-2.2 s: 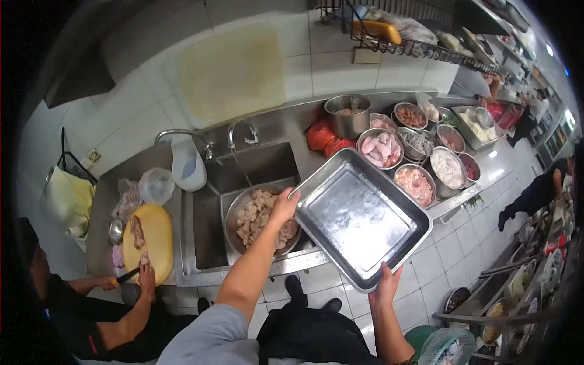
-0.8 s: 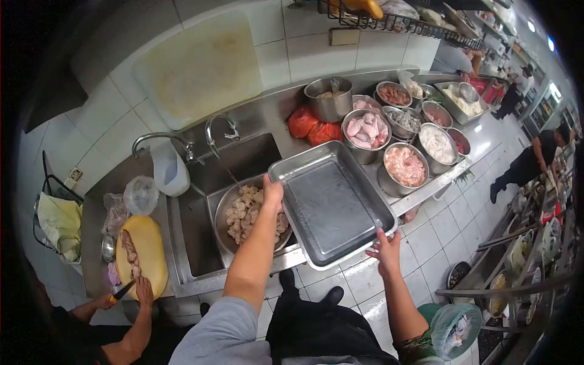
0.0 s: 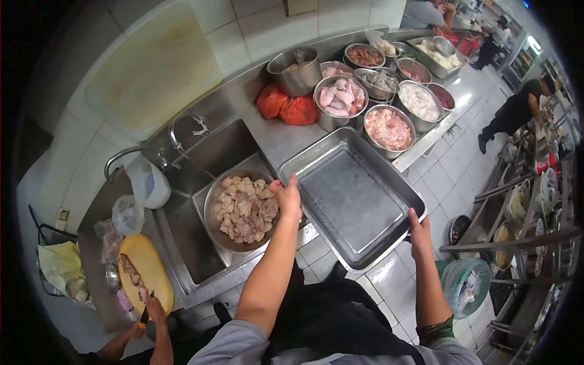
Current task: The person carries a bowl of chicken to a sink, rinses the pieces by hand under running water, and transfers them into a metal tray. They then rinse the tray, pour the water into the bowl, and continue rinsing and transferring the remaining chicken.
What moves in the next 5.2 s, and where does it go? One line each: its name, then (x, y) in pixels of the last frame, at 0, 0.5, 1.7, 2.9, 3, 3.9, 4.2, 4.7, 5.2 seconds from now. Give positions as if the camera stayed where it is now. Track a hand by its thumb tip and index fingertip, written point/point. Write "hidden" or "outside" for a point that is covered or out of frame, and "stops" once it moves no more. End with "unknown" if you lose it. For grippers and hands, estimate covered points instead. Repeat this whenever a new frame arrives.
rectangular metal tray: (351, 199) (352, 197) (347, 204) (349, 197) (351, 191) (358, 188) stops
left hand: (290, 175)/(281, 180) (214, 153)/(222, 160) (293, 162)/(289, 149) (235, 157)/(238, 159) (213, 155)/(218, 160) (224, 185)/(220, 182) (230, 187)/(223, 180) (231, 182)/(228, 180) (220, 173)/(222, 177)
right hand: (413, 210)/(414, 208) (409, 204)/(405, 206) (410, 137)/(411, 135) (398, 179)/(406, 172) (380, 166)/(389, 156) (203, 131)/(210, 138) (198, 135)/(197, 138) (196, 135)/(196, 138) (222, 170)/(218, 174)

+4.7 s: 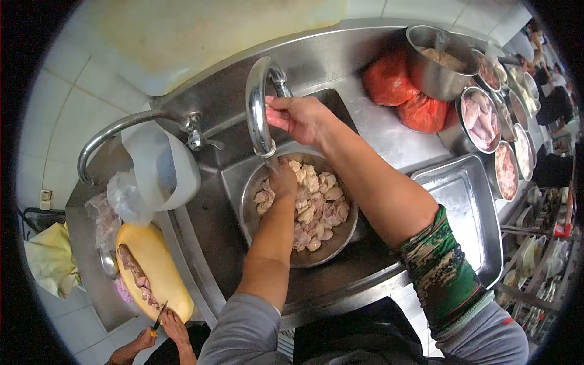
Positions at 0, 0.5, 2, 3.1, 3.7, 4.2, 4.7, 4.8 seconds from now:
handful of raw chicken pieces: (278, 172) (299, 179) (275, 180) (295, 171) (284, 177) (290, 188) (289, 173) (291, 178)
left hand: (286, 165)/(282, 160) (294, 166)/(291, 169) (266, 163)/(274, 162) (276, 158)/(288, 157) (269, 157)/(280, 152) (291, 152)/(301, 160) (299, 164)/(302, 161) (283, 161)/(289, 155)
right hand: (270, 97)/(266, 102) (303, 166)/(292, 168) (273, 169)/(269, 175) (287, 184)/(287, 170) (288, 163)/(277, 167) (286, 178)/(278, 169) (269, 181)/(265, 173) (271, 173)/(268, 166)

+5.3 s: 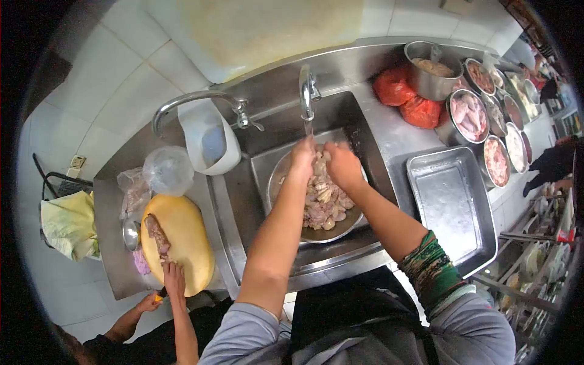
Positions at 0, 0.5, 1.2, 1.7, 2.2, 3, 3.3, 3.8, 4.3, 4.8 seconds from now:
handful of raw chicken pieces: (324, 160) (368, 172) (445, 184) stops
handful of raw chicken pieces: hidden hidden hidden (320, 158) (310, 153) (302, 164) (308, 152) (311, 164) (316, 173) (306, 152)
left hand: (308, 134)/(317, 143) (330, 183)/(323, 174) (322, 187)/(321, 174) (327, 143)/(315, 149) (317, 135)/(319, 136) (307, 164)/(309, 163) (321, 209)/(321, 201) (301, 149)/(307, 152) (316, 146)/(319, 151) (295, 146)/(308, 144)
right hand: (329, 160)/(327, 151) (368, 160)/(368, 160) (457, 194)/(468, 179) (334, 139)/(321, 144) (321, 138)/(308, 144) (307, 151)/(305, 147) (298, 156)/(296, 154) (309, 160)/(310, 156) (318, 181)/(319, 179) (299, 141)/(295, 144)

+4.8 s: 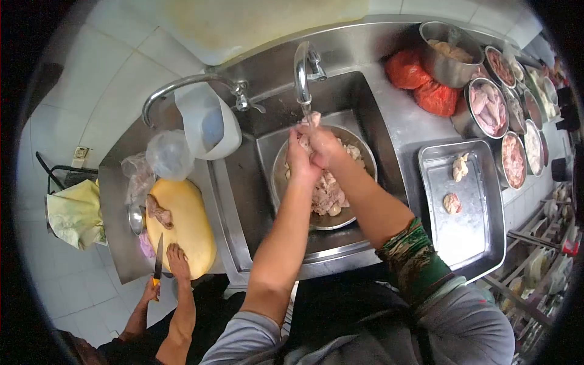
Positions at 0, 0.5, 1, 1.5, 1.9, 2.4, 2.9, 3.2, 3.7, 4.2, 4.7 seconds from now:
handful of raw chicken pieces: (310, 135) (347, 140) (475, 192) (476, 183) stops
handful of raw chicken pieces: hidden hidden (319, 183) (314, 148) (331, 138) (315, 151) (315, 146) (311, 133) (315, 133) (338, 135) (423, 142)
handful of raw chicken pieces: hidden hidden hidden hidden hidden hidden hidden hidden hidden (298, 180) (328, 132)
left hand: (297, 129)/(312, 127) (332, 170)/(329, 165) (325, 189)/(324, 177) (310, 142)/(313, 142) (320, 119)/(325, 119) (302, 126)/(315, 131) (319, 113)/(321, 114) (303, 116)/(304, 115) (314, 159)/(314, 153) (308, 179)/(301, 173) (334, 121)/(337, 127)
right hand: (302, 123)/(298, 127) (344, 144)/(349, 138) (471, 190)/(479, 180) (326, 150)/(327, 145) (329, 135)/(327, 135) (316, 139)/(312, 135) (315, 130)/(308, 126) (308, 112)/(302, 116) (304, 132)/(308, 125) (329, 140)/(334, 128) (411, 143)/(417, 137)

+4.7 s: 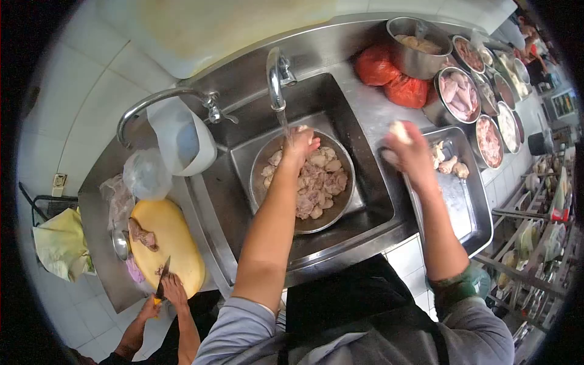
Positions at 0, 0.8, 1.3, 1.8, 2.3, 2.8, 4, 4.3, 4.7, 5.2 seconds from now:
handful of raw chicken pieces: (398, 135) (418, 164) stops
handful of raw chicken pieces: (302, 135) (278, 153) (283, 167) (306, 151) (301, 153) (300, 143) (283, 132) (308, 123) (439, 160) (437, 163)
handful of raw chicken pieces: hidden hidden hidden hidden hidden hidden hidden hidden (294, 184) (315, 144)
left hand: (307, 124)/(310, 129) (273, 157)/(273, 156) (280, 177)/(274, 169) (296, 134)/(302, 135) (292, 135)/(289, 133) (290, 143)/(290, 142) (279, 127)/(286, 125) (309, 194)/(304, 184) (304, 188)/(301, 181) (320, 132)/(316, 138)
right hand: (387, 138)/(392, 131) (285, 132)/(286, 137) (274, 148)/(274, 145) (307, 144)/(306, 141) (306, 135)/(292, 136) (298, 140)/(293, 137) (283, 129)/(282, 124) (308, 126)/(310, 121) (435, 157)/(439, 150) (334, 133)/(333, 128)

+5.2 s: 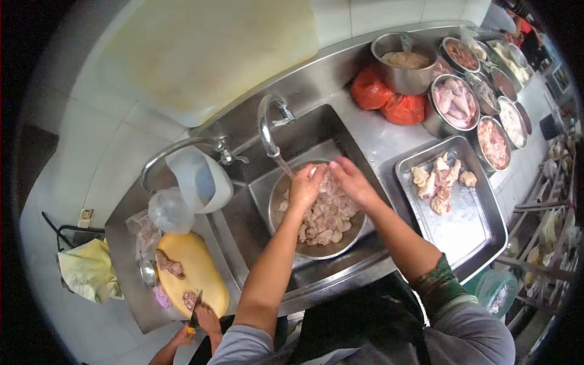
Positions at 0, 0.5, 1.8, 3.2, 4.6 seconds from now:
handful of raw chicken pieces: (318, 177) (295, 175) (307, 177) (365, 216) (430, 206)
left hand: (321, 165)/(320, 170) (292, 177)/(287, 172) (297, 157)/(296, 163) (314, 186)/(312, 185) (297, 170)/(299, 171)
right hand: (333, 166)/(335, 159) (296, 163)/(291, 164) (313, 161)/(300, 173) (348, 209)/(346, 198) (301, 173)/(300, 177)

